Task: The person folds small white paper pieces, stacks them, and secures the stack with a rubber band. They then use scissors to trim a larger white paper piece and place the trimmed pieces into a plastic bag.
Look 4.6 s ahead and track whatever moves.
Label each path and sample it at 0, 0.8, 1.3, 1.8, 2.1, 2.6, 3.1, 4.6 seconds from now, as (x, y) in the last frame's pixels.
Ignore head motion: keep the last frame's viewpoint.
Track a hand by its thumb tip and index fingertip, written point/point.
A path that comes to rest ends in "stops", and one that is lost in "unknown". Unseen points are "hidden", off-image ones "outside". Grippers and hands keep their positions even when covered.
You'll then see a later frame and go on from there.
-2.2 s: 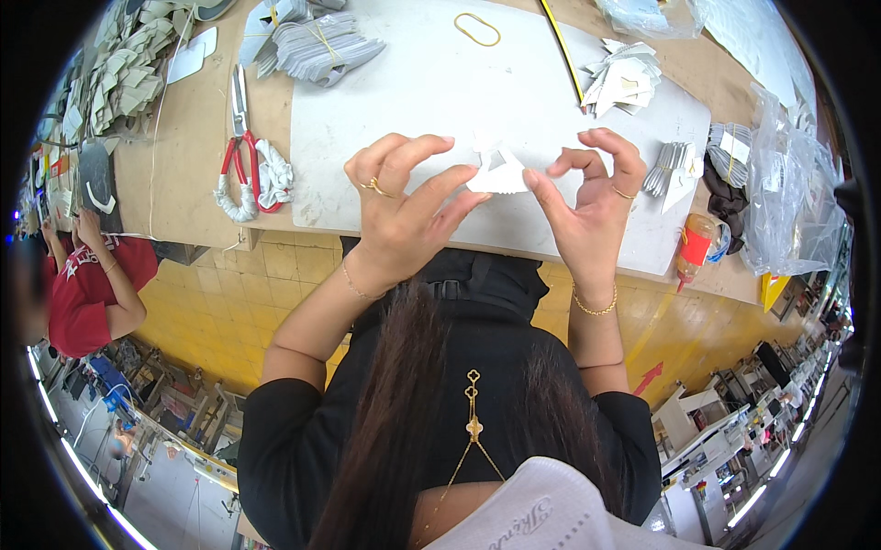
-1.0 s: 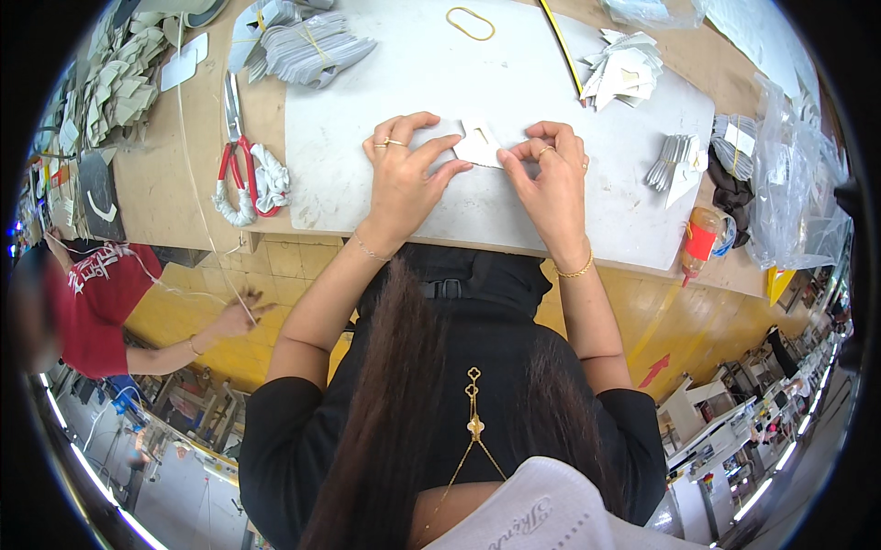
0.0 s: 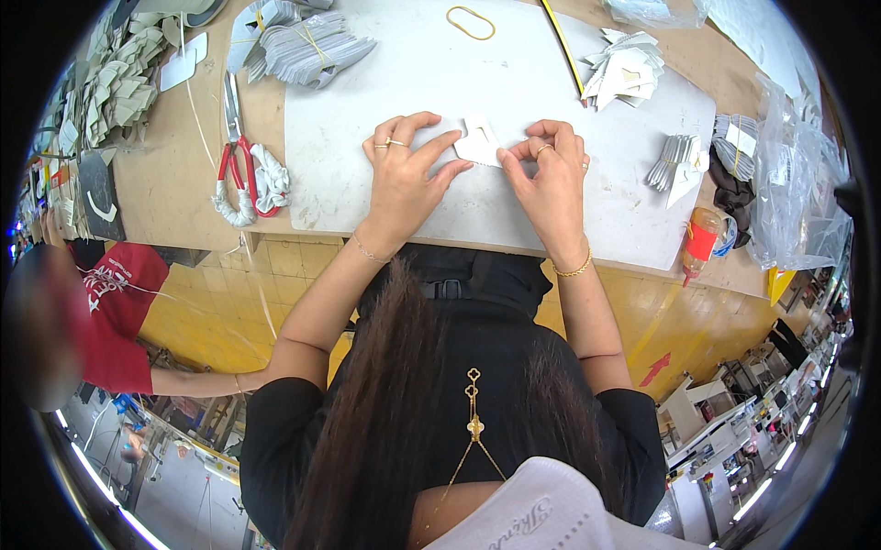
left hand: (465, 170)/(457, 138) (472, 186)/(475, 154) (469, 183)/(478, 150) (470, 185)/(479, 150) (469, 183)/(478, 150) (469, 186)/(478, 152) (471, 182)/(477, 151) (477, 186)/(482, 152)
right hand: (503, 158)/(516, 158) (503, 156)/(516, 159) (501, 179)/(500, 176) (502, 175)/(498, 168) (505, 180)/(501, 170) (506, 177)/(500, 167) (529, 154)/(516, 126) (511, 129)/(491, 119)

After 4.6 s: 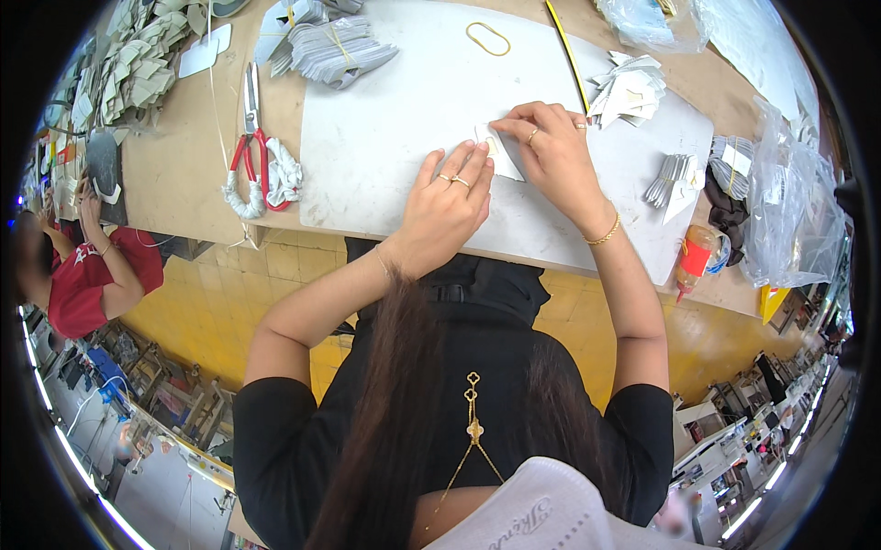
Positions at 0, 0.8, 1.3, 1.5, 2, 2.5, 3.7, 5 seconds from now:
white pointed piece with cream patch: (500, 153) (494, 156) (506, 174) (506, 183) (509, 182) (509, 174) (514, 178) (521, 201)
left hand: (483, 195)/(490, 163) (469, 156)/(470, 127) (492, 153)/(481, 171) (492, 159)/(478, 176) (492, 168)/(484, 179) (487, 160)/(480, 168) (495, 177)/(495, 180) (504, 185)/(467, 60)
right hand: (519, 142)/(501, 132) (514, 120)/(523, 119) (541, 169)/(562, 100) (541, 179)/(562, 103) (542, 175)/(576, 102) (546, 184)/(583, 89) (533, 187)/(582, 90) (520, 177)/(581, 82)

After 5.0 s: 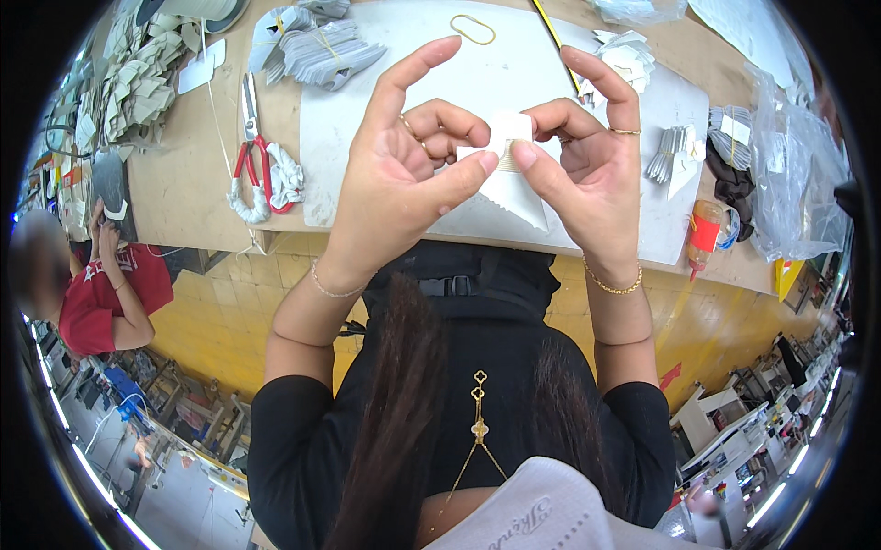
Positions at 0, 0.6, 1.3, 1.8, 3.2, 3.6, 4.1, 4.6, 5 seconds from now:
white pointed piece with cream patch: (512, 175) (516, 174) (519, 194) (519, 177) (601, 117) (579, 101) (567, 211) (581, 230) (569, 246)
left hand: (493, 160)/(446, 45) (499, 163)/(448, 42) (497, 167)/(456, 63) (496, 159)/(459, 63) (489, 121)/(460, 69) (550, 110)/(549, 84) (550, 200)/(577, 198) (544, 229)/(605, 187) (540, 253)/(562, 326)
right hand: (509, 152)/(560, 53) (521, 144)/(567, 70) (539, 236)/(547, 185) (609, 222)/(671, 157) (607, 127)/(603, 131) (572, 143)/(577, 138) (567, 208)/(612, 218) (554, 227)/(590, 221) (560, 249)/(590, 246)

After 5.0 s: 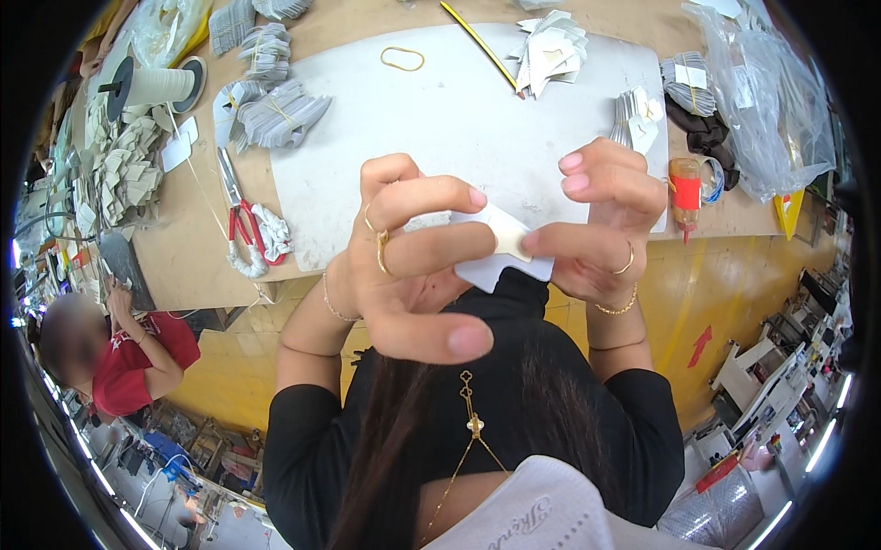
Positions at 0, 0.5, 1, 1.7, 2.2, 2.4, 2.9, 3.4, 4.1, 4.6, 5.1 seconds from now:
white pointed piece with cream patch: (504, 246) (496, 271) (538, 97) hidden hidden hidden hidden hidden hidden hidden hidden
stack of white and grey cut pieces: (552, 52) (552, 52) (552, 52) (556, 58) (540, 73) (431, 135) (421, 157) (423, 190) (422, 179) (407, 189) (415, 186)
left hand: (488, 257)/(487, 324) (503, 262)/(466, 356) (505, 115)/(480, 42) (544, 91)/(532, 27) (519, 110)/(521, 49) (427, 168)/(418, 112) (433, 194)/(401, 128) (432, 206)/(419, 149) (443, 203)/(399, 137) (430, 217)/(398, 158) (427, 208)/(403, 153)
right hand: (507, 249)/(521, 242) (514, 248)/(518, 292) (548, 102)/(573, 65) (567, 111)/(594, 92) (561, 136)/(583, 92) (504, 142)/(504, 96) (473, 120)/(455, 85) (445, 201)/(432, 189) (431, 143)/(418, 110) (432, 240)/(421, 165) (431, 219)/(430, 141)

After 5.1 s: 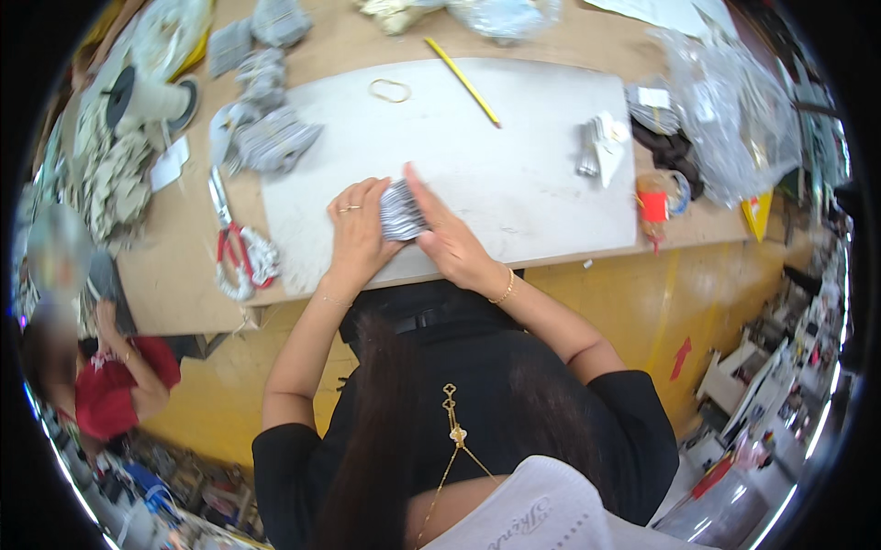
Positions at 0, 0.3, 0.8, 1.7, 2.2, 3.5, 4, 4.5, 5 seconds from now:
stack of white and grey cut pieces: (401, 210) (401, 209) (394, 194) (410, 170) (419, 221) (389, 253) (417, 208) (402, 217) (407, 214)
small bundle of grey and white cut pieces: (591, 147) (591, 147) (591, 147) (588, 141) (447, 156) (444, 225) (412, 156) (398, 165) (411, 162)
white pointed cut piece: (610, 153) (613, 157) (617, 164) (526, 179) stops
thin yellow rubber band: hidden hidden hidden hidden (447, 156) (441, 207) (436, 159) (416, 182) (435, 166)
left hand: (409, 234)/(388, 181) (412, 229)/(386, 179) (392, 181)/(407, 168) (390, 148)/(426, 145) (369, 226)/(447, 179) (362, 276)/(415, 240) (436, 233)/(427, 185) (413, 240)/(403, 191) (411, 235)/(409, 189)
right hand: (417, 240)/(414, 168) (571, 150)/(601, 121) (619, 168)/(622, 164) (580, 135)/(602, 134) (469, 174)/(473, 144) (428, 166)/(442, 162) (457, 143)/(456, 152) (438, 182)/(428, 162) (455, 156)/(452, 147)

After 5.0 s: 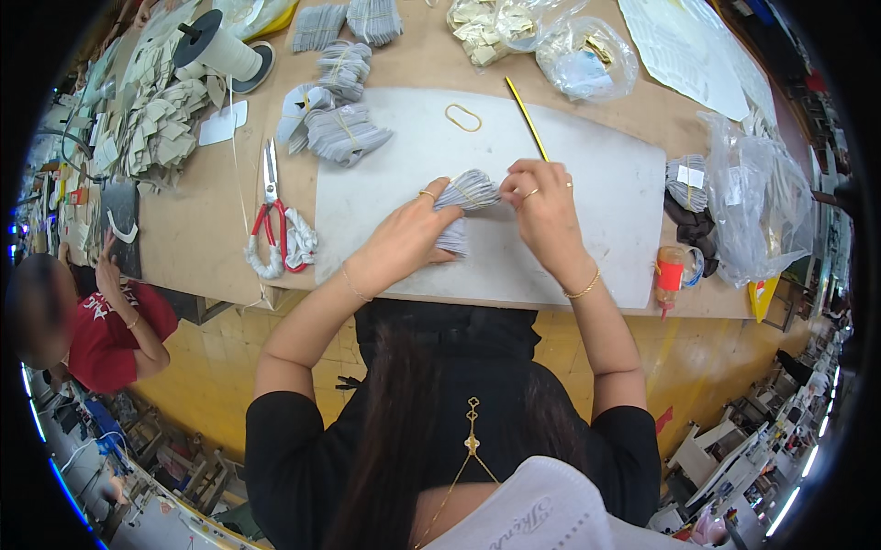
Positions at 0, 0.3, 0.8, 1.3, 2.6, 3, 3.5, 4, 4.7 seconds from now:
stack of white and grey cut pieces: (452, 236) (448, 228) (452, 230) (455, 234) (482, 217) (479, 218) (475, 224) (470, 228) (470, 243)
small bundle of grey and white cut pieces: (469, 190) (467, 183) (477, 187) (474, 194) (485, 172) (484, 171) (488, 178) (496, 188) (500, 210)
left hand: (451, 257)/(459, 214) (445, 250)/(455, 209) (447, 250)/(458, 210) (448, 251)/(462, 211) (485, 241)/(483, 198) (481, 244)/(481, 201) (474, 247)/(481, 207) (466, 251)/(486, 214) (466, 254)/(483, 231)
right hand: (510, 194)/(511, 186) (506, 182)/(508, 187) (508, 182)/(512, 195) (513, 186)/(509, 203) (537, 217)/(539, 217) (505, 216)/(512, 212) (543, 92)/(542, 99) (618, 67)/(589, 53) (502, 184)/(503, 185)

